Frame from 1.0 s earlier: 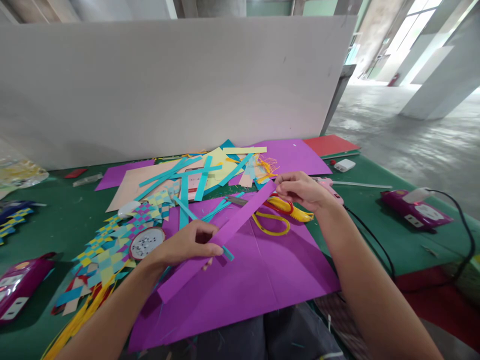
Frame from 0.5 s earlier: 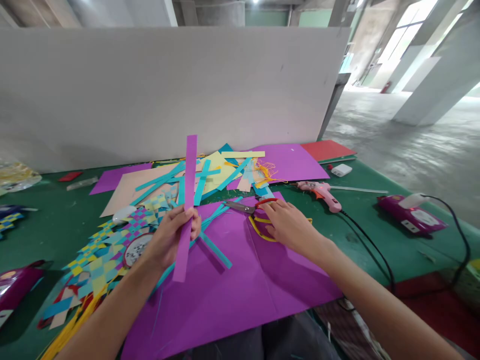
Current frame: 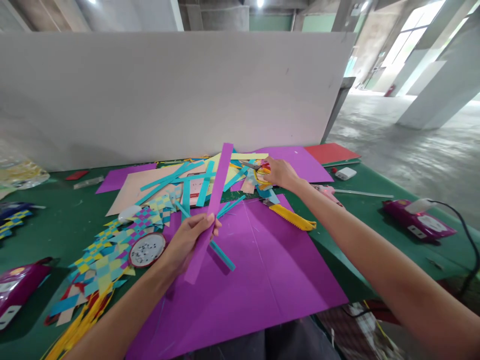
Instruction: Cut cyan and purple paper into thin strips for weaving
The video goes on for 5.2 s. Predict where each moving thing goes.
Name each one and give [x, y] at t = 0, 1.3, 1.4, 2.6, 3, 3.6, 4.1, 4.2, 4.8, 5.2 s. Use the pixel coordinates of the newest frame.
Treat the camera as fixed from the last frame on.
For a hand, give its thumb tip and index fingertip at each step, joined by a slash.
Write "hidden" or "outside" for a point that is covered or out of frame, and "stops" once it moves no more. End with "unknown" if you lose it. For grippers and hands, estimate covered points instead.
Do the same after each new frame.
purple paper strip: [213, 210] [240, 239] [238, 236] [234, 226] stops
yellow utility knife: [289, 215] [289, 215] [289, 215] [306, 221] [292, 257] [284, 282] [279, 288] [278, 293] stops
thin cyan paper strip: [209, 241] [198, 246] stops
left hand: [216, 215]/[218, 227] [232, 248]/[236, 249] [235, 253]/[243, 252] [241, 251]/[239, 233] [242, 255]/[240, 234] unknown
right hand: [266, 176]/[266, 163] [235, 225]/[248, 236] [234, 224]/[248, 236] [313, 227]/[308, 224] [307, 264]/[286, 255] [299, 288]/[275, 274] [292, 296]/[272, 285] [286, 302]/[265, 283] [283, 302]/[266, 284] [285, 299]/[267, 281]

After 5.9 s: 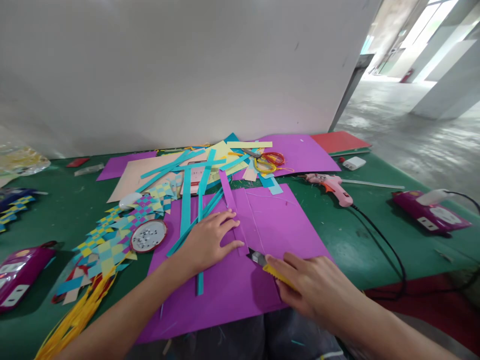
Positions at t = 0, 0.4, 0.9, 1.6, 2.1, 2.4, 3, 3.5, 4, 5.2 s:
purple paper strip: [233, 215] [234, 214] [234, 215] [237, 222] [239, 228] stops
yellow utility knife: [277, 273] [275, 265] [272, 255] [270, 248] [270, 250] [270, 226] [288, 254] [270, 241] [267, 237] [290, 282]
left hand: [242, 243]/[240, 225] [242, 243]/[240, 225] [243, 243]/[240, 224] [245, 253]/[238, 238] [251, 262]/[243, 224] [250, 263]/[242, 223] [248, 254]/[240, 225] [245, 244]/[241, 225] stops
right hand: [282, 278]/[265, 262] [280, 275]/[264, 258] [272, 261]/[260, 247] [270, 254]/[259, 241] [272, 256]/[261, 244] [273, 229]/[265, 218] [296, 257]/[273, 247] [270, 247]/[257, 235] [268, 242]/[255, 230] unknown

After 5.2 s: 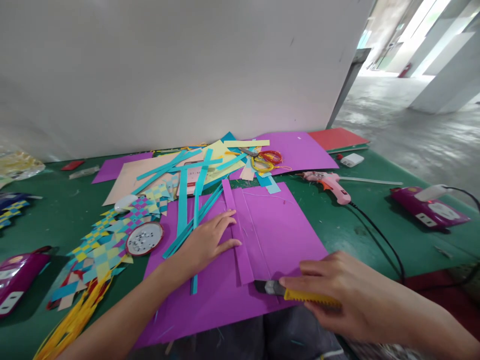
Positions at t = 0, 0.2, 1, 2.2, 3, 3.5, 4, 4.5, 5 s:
purple paper strip: [236, 228] [237, 228] [236, 229] [236, 229] [240, 242] stops
yellow utility knife: [287, 283] [293, 294] [264, 238] [262, 234] [264, 240] [263, 236] [263, 233] [260, 234] [256, 231]
left hand: [241, 243]/[237, 226] [241, 243]/[237, 226] [241, 244]/[238, 226] [241, 244]/[238, 227] [245, 256]/[239, 228] stops

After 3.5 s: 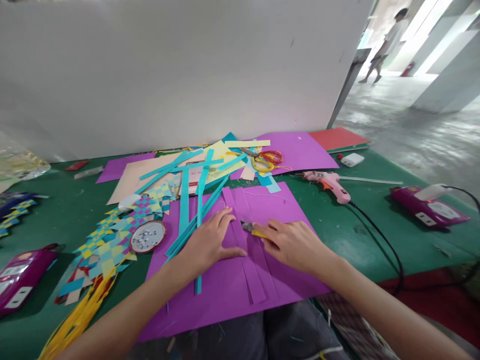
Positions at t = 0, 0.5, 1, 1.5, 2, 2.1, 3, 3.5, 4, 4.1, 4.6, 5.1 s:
purple paper strip: [241, 239] [241, 238] [241, 238] [241, 239] [246, 255] [248, 259] [250, 261] [249, 260] [247, 256] [245, 253] [248, 182] [237, 213]
yellow utility knife: [263, 234] [264, 232] [260, 232] [256, 229] [256, 233] [257, 237] [244, 204] [268, 196] [278, 202] stops
left hand: [248, 253]/[236, 219] [248, 254]/[236, 219] [247, 253]/[236, 219] [248, 253]/[236, 220] [246, 247]/[235, 226] [247, 247]/[235, 221] [248, 247]/[235, 214] [241, 237]/[233, 215] [237, 231]/[235, 212] [236, 229]/[234, 209] [224, 216]/[227, 216] [238, 211]/[240, 222]
right hand: [265, 239]/[255, 229] [265, 238]/[252, 227] [260, 236]/[251, 225] [257, 231]/[248, 218] [256, 236]/[247, 223] [258, 240]/[248, 226] [244, 207]/[239, 199] [263, 221]/[257, 202] unknown

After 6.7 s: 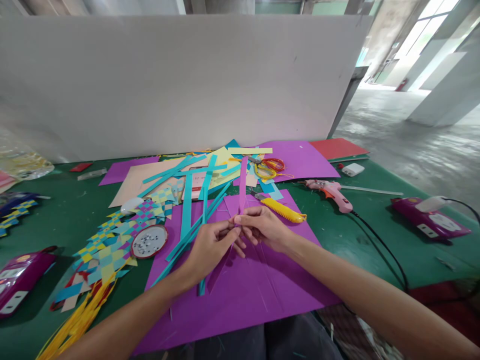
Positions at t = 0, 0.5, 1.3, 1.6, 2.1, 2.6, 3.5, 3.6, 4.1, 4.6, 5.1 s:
purple paper strip: [237, 221] [238, 222] [238, 222] [235, 227] [232, 231] [230, 235] [224, 244] [223, 245] [218, 253] [218, 255] [215, 263]
left hand: [242, 228]/[250, 237] [244, 228]/[248, 238] [241, 230]/[242, 247] [244, 230]/[247, 244] [244, 231]/[247, 247] [244, 229]/[247, 244] [244, 228]/[245, 244] stops
right hand: [236, 217]/[239, 227] [237, 218]/[243, 230] [239, 217]/[247, 227] [236, 221]/[248, 232] [238, 221]/[250, 229] [239, 224]/[250, 230] [242, 220]/[254, 225] stops

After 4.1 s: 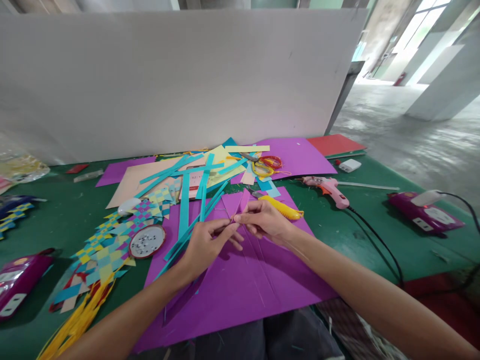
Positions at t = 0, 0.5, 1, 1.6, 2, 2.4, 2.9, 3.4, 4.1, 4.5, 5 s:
purple paper strip: [215, 252] [214, 254] [211, 262] [208, 275] [206, 274] [203, 277] [205, 271] [206, 267] [226, 235] [235, 224] [241, 217]
right hand: [235, 218]/[247, 224] [236, 219]/[244, 223] [237, 219]/[247, 222] [234, 219]/[245, 223] [235, 218]/[244, 223] [238, 215]/[248, 221] [244, 207]/[258, 214] [247, 200]/[258, 210] [238, 215]/[251, 222] [245, 204]/[254, 212] [244, 209]/[253, 218]

